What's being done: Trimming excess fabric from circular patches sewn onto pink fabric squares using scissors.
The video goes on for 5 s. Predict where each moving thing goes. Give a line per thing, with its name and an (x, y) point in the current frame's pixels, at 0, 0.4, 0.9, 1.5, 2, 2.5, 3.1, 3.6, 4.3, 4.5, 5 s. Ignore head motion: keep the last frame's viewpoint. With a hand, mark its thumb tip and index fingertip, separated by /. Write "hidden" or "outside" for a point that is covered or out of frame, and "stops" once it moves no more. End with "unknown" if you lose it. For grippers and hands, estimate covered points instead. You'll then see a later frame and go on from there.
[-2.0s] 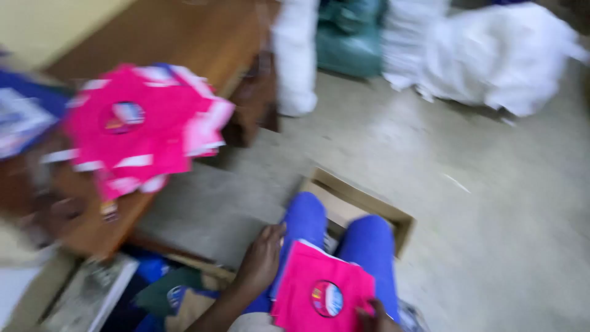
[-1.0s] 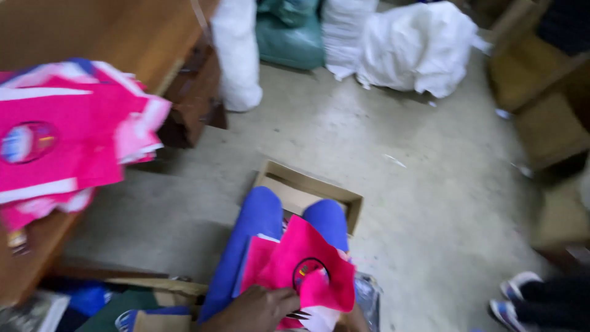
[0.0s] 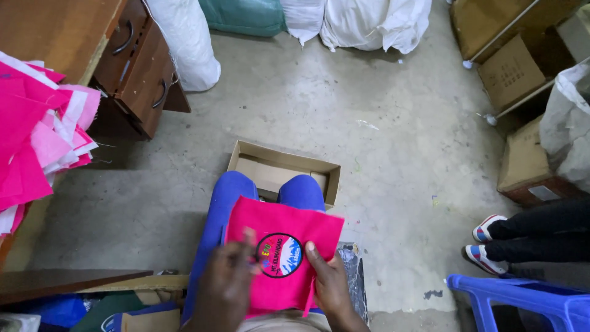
pink fabric square with round embroidered patch: (280, 256) (289, 255) (285, 256) (281, 260) (275, 274) (276, 271) (277, 273) (279, 277) (279, 277) (281, 276) (286, 273)
small thread snips with purple handle: (251, 259) (278, 267) (280, 270) (275, 269) (261, 251) (267, 264) (264, 269) (269, 272) (263, 267) (273, 273) (265, 274)
left hand: (255, 262)/(254, 237) (283, 281)/(278, 248) (274, 278)/(283, 259) (277, 274)/(274, 252) (261, 262)/(260, 237) (263, 269)/(267, 252) (264, 275)/(261, 253) (268, 279)/(271, 255) (263, 275)/(266, 251) (267, 278)/(275, 261) (257, 277)/(269, 263)
right hand: (308, 245)/(301, 235) (310, 243)/(299, 236) (309, 245)/(295, 240) (307, 248)/(298, 236) (297, 255)/(289, 241) (297, 255)/(289, 237) (302, 253)/(294, 236) (299, 260)/(293, 238) (301, 255)/(294, 235) (304, 251)/(295, 235) (311, 248)/(297, 243)

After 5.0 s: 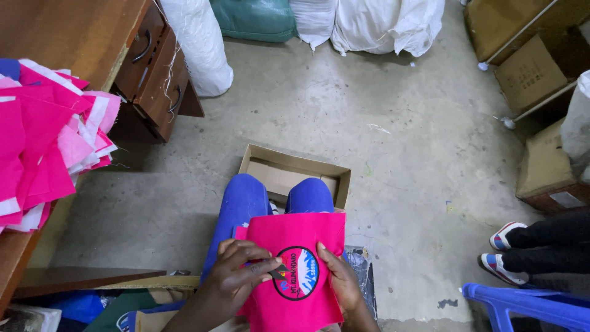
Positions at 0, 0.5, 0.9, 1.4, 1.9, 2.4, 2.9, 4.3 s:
pink fabric square with round embroidered patch: (295, 271) (296, 270) (297, 271) (306, 269) (290, 266) (298, 260) (296, 265) (304, 258)
small thread snips with purple handle: (274, 271) (272, 272) (272, 271) (275, 271) (282, 275) (286, 266) (289, 266) (290, 273)
left hand: (266, 274)/(278, 260) (261, 273)/(275, 258) (265, 275)/(278, 261) (270, 276)/(277, 270) (282, 282)/(284, 261) (291, 273)/(288, 254) (290, 273)/(290, 254) (294, 283)/(299, 264)
right hand: (320, 248)/(306, 243) (321, 256)/(308, 242) (322, 246)/(301, 241) (323, 243)/(294, 243) (313, 247)/(309, 231) (317, 246)/(305, 234) (312, 249)/(302, 239) (321, 242)/(309, 236)

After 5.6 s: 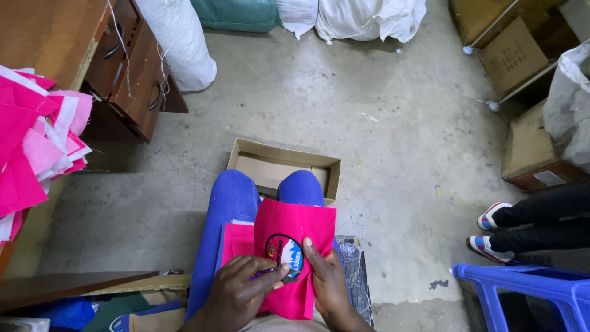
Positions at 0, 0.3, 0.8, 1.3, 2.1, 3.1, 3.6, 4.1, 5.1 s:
pink fabric square with round embroidered patch: (289, 258) (286, 260) (287, 259) (282, 251) (302, 237) stops
small thread snips with purple handle: (277, 271) (268, 268) (273, 271) (264, 260) (276, 269) (274, 268) (274, 268) (278, 269) (275, 262)
left hand: (280, 280)/(287, 267) (275, 275)/(281, 262) (278, 273)/(283, 259) (265, 263)/(263, 246) (278, 278)/(273, 258) (275, 277)/(271, 258) (274, 278)/(269, 258) (277, 279)/(272, 257) (281, 270)/(269, 251)
right hand: (303, 240)/(292, 241) (303, 241)/(291, 236) (303, 244)/(295, 249) (299, 264)/(286, 230) (317, 243)/(322, 222) (310, 245)/(314, 224) (311, 250)/(315, 230) (314, 252)/(318, 231) (314, 252)/(308, 238)

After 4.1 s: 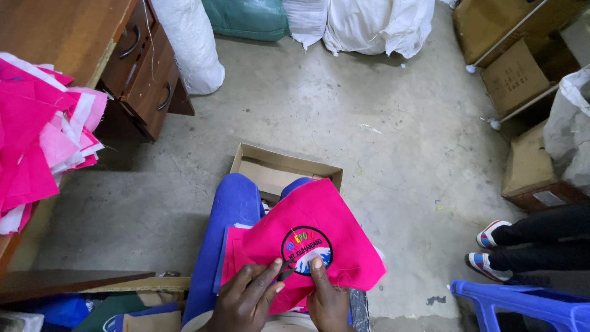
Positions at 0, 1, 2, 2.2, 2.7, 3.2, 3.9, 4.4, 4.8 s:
pink fabric square with round embroidered patch: (308, 249) (308, 247) (302, 250) (304, 250) (302, 252) (300, 254) stops
small thread snips with purple handle: (281, 275) (279, 268) (275, 266) (273, 271) (278, 271) (274, 270) stops
left hand: (280, 284)/(277, 262) (284, 276)/(274, 256) (275, 279)/(275, 254) (272, 279)/(270, 257) (276, 281)/(278, 263) (272, 278)/(271, 254) (270, 275)/(265, 260) (270, 279)/(266, 260) (269, 280)/(265, 260)
right hand: (318, 259)/(322, 239) (318, 260)/(311, 245) (311, 259)/(312, 240) (316, 259)/(324, 237) (314, 259)/(323, 236) (314, 258)/(314, 239) (313, 264)/(315, 244) stops

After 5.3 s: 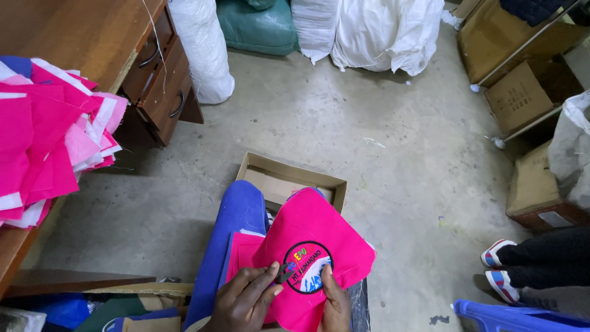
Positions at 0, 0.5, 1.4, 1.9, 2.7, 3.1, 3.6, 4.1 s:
pink fabric square with round embroidered patch: (309, 263) (306, 262) (308, 265) (311, 270) (306, 271) (303, 276) (301, 275) (310, 262)
left hand: (280, 287)/(274, 265) (276, 283)/(275, 267) (278, 281)/(276, 263) outside/(282, 263) (273, 276)/(276, 258) (274, 274)/(277, 257) (274, 298)/(278, 259) (281, 285)/(285, 269)
right hand: (327, 266)/(314, 251) (326, 260)/(302, 250) (322, 267)/(314, 252) (324, 272)/(326, 256) (316, 270)/(319, 253) (314, 272)/(309, 257) (316, 268)/(306, 254) (320, 259)/(319, 242)

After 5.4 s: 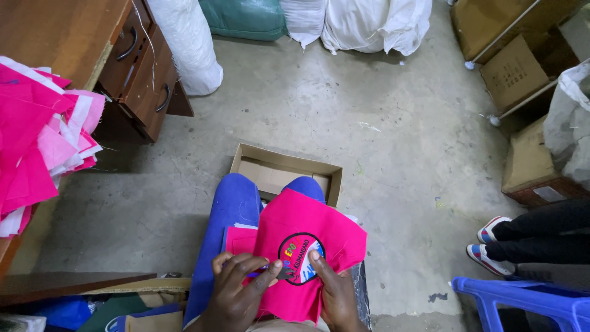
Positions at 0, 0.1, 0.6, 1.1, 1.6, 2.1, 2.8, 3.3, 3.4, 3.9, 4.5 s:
pink fabric square with round embroidered patch: (304, 257) (303, 257) (304, 258) (303, 261) (302, 261) (282, 255) (289, 262) (294, 266) (295, 266) (294, 266) (295, 272)
small thread snips with purple handle: (276, 271) (277, 270) (279, 270) (280, 274) (279, 273) (248, 255) (207, 231) (270, 254) (271, 253) (269, 259) (270, 261)
left hand: (276, 277)/(278, 264) (276, 276)/(279, 263) (276, 272)/(278, 262) (281, 281)/(282, 265) (276, 275)/(281, 265) (256, 265)/(254, 231) (219, 234)/(214, 211) (266, 264)/(265, 240) (266, 264)/(266, 240) (264, 265)/(267, 242) (259, 267)/(268, 245)
right hand: (313, 253)/(310, 235) (312, 253)/(308, 236) (311, 255)/(310, 233) (309, 259)/(310, 240) (310, 259)/(312, 237) (287, 271)/(297, 240) (308, 274)/(305, 264) (313, 279)/(313, 285) (313, 280)/(315, 288) stops

